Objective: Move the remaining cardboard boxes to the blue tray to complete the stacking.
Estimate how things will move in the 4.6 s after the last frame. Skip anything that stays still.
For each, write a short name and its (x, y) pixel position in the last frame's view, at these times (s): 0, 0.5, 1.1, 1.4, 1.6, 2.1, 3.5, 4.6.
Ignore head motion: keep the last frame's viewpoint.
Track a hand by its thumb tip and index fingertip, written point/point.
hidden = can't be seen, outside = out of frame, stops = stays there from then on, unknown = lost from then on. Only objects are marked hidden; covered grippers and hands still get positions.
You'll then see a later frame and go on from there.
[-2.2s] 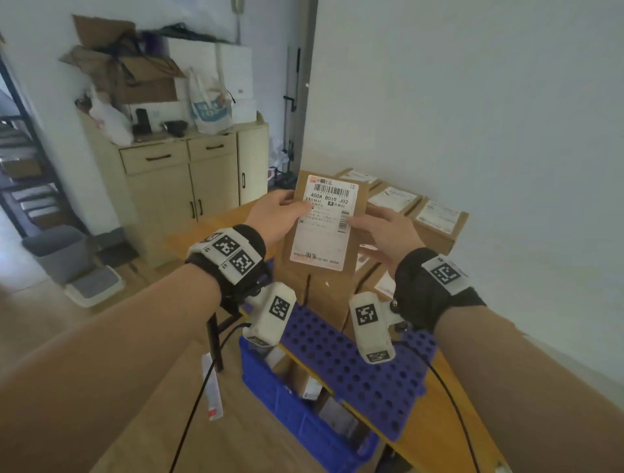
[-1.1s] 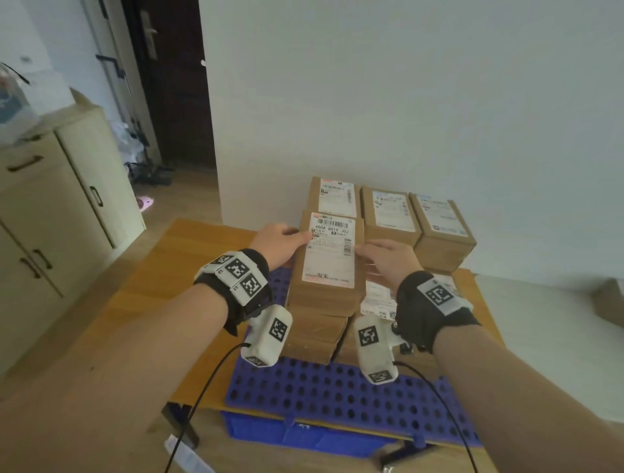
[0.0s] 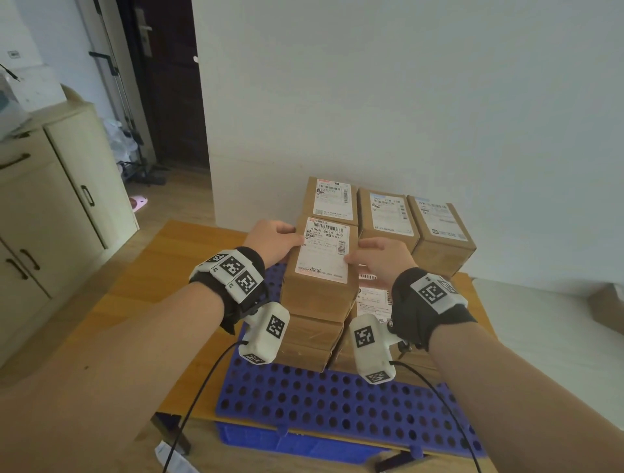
left hand: (302, 236)/(299, 228) (311, 238)/(307, 229) (371, 219)/(366, 187) (454, 261)/(452, 229) (509, 293)/(503, 263) outside outside outside
right hand: (344, 258)/(354, 243) (347, 257)/(356, 242) (409, 237)/(404, 220) (486, 270)/(488, 251) (546, 303)/(551, 282) outside outside outside

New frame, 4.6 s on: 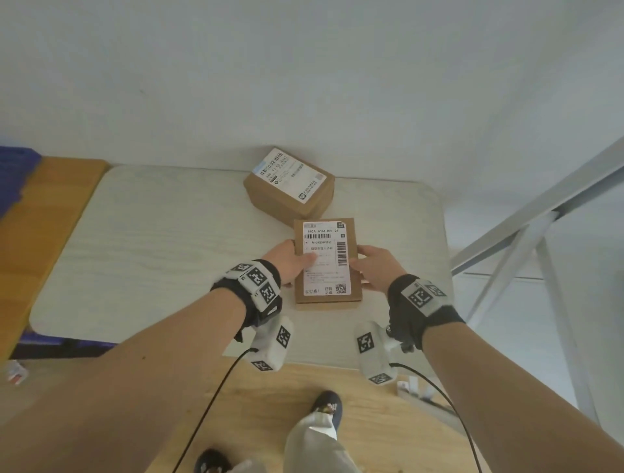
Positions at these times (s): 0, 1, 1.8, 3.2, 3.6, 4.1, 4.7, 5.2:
cardboard box with QR code shipping label: (327, 261) outside outside outside outside outside outside outside
left hand: (316, 254)/(309, 252) outside outside outside outside outside outside outside
right hand: (351, 263)/(344, 249) outside outside outside outside outside outside outside

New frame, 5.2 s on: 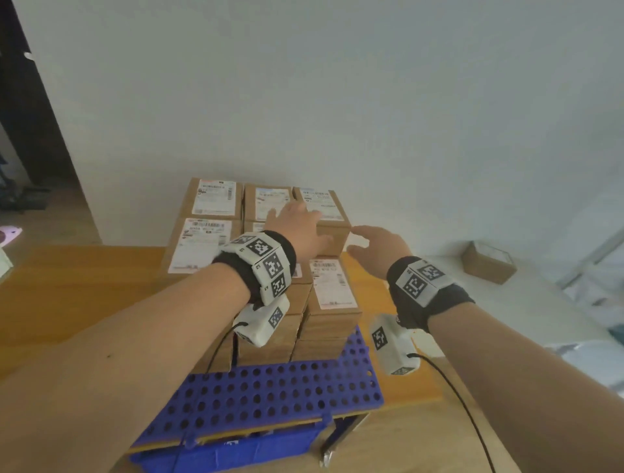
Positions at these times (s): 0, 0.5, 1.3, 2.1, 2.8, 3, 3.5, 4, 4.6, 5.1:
cardboard box with blue-corner shipping label: (488, 261) (488, 261) (488, 261) (491, 260) (474, 268) (475, 271) (475, 274) (476, 269) (497, 264) (520, 275)
left hand: (331, 235)/(319, 211) (437, 277)/(426, 253) (532, 281)/(519, 270) (495, 253)/(485, 246) (485, 254)/(467, 256) (485, 255)/(463, 257) (483, 256)/(475, 264) (487, 253)/(485, 254) (514, 247)/(509, 248) (547, 262)/(535, 265)
right hand: (349, 242)/(349, 224) (460, 276)/(458, 263) (567, 287)/(554, 277) (529, 251)/(518, 247) (502, 252)/(493, 253) (497, 253)/(503, 260) (496, 259)/(491, 263) (495, 258)/(489, 259) (520, 256)/(515, 256) (559, 271)/(547, 270)

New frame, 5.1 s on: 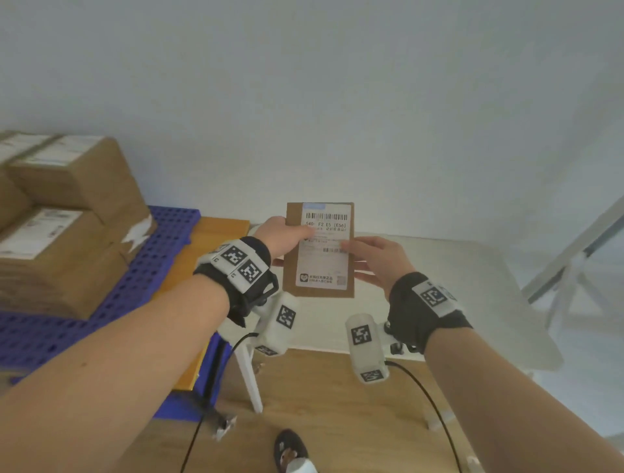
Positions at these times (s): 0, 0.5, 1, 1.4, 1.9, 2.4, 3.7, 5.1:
cardboard box with blue-corner shipping label: (320, 249) (157, 206) outside outside outside outside outside outside
left hand: (315, 227)/(310, 232) (134, 177)/(138, 182) outside outside outside outside outside outside
right hand: (341, 243)/(347, 243) (183, 197)/(199, 198) (13, 161)/(47, 168) outside/(41, 177) outside/(31, 185) outside/(16, 183) (21, 196)/(49, 190) (50, 259)/(67, 268)

